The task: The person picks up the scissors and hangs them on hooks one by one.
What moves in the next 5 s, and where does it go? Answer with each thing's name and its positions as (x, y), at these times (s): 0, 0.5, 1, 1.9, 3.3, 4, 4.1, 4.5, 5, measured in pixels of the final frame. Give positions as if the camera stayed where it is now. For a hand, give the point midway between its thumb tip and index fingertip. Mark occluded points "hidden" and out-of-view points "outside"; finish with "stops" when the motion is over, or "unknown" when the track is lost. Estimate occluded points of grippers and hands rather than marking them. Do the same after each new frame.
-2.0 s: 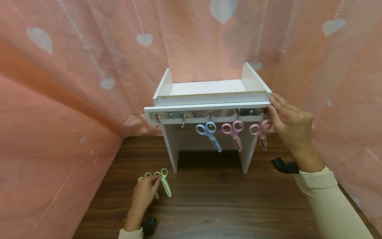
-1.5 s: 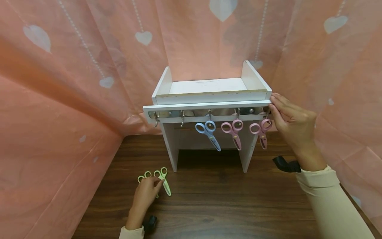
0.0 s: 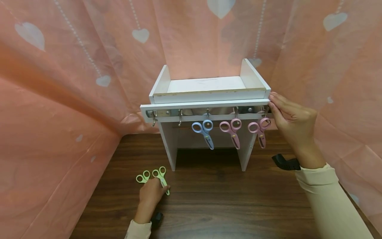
light green scissors: (162, 179) (163, 177) (165, 176) (165, 171) (160, 166) (157, 167) (157, 167) (159, 167) (162, 165)
left hand: (169, 190) (168, 190) (167, 189) (166, 185) (160, 180) (156, 181) (156, 181) (160, 180) (164, 180)

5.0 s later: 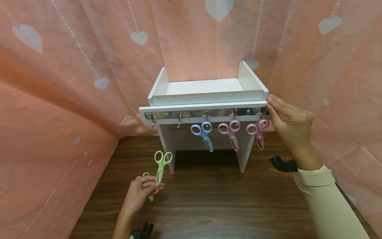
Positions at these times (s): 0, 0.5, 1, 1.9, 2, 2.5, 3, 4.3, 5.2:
light green scissors: (161, 167) (165, 166) (165, 163) (166, 157) (166, 156) (165, 152) (167, 149) (169, 145) (171, 143)
left hand: (163, 183) (168, 182) (169, 178) (171, 170) (171, 170) (171, 166) (173, 163) (175, 159) (177, 156)

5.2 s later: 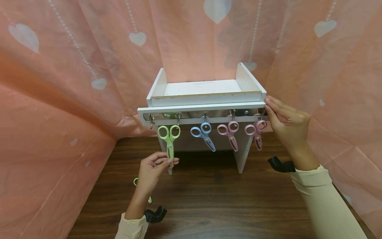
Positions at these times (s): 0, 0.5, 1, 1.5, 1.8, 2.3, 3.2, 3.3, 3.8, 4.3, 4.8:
light green scissors: (170, 144) (171, 142) (174, 142) (176, 141) (177, 141) (178, 140) stops
left hand: (176, 157) (178, 156) (181, 155) (185, 154) (187, 154) (188, 154) (189, 156) (189, 156) (189, 161) (188, 168) (187, 174)

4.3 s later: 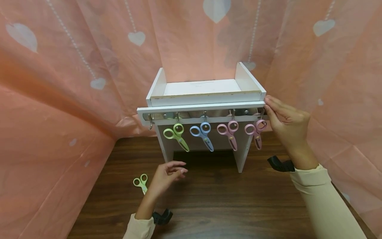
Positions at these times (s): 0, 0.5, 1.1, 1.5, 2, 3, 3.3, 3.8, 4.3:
left hand: (188, 167) (187, 174) (185, 177) (182, 179) (180, 181) (175, 184) (173, 183) (166, 184) (161, 187)

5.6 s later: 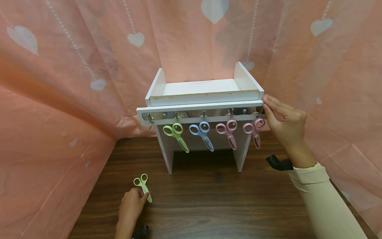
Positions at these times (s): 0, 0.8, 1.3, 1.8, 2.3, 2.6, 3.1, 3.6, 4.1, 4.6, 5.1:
light green scissors: (144, 187) (145, 186) (146, 184) (148, 183) (150, 182) (150, 182) (151, 178) (155, 177) (152, 172) (150, 169) (148, 164)
left hand: (150, 197) (152, 198) (148, 198) (147, 198) (148, 199) (149, 199) (153, 194) (158, 192) (158, 185) (157, 182) (159, 176)

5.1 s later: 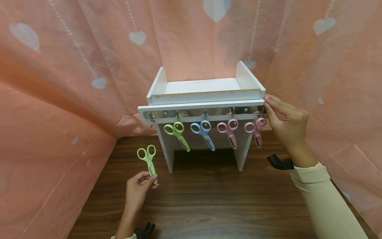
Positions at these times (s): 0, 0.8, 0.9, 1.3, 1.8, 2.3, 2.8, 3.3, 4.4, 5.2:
light green scissors: (150, 163) (151, 161) (150, 161) (150, 160) (145, 156) (144, 152) (146, 149) (146, 146) (151, 142) (153, 140)
left hand: (160, 175) (161, 173) (161, 173) (160, 172) (158, 169) (157, 164) (158, 161) (159, 158) (162, 155) (165, 151)

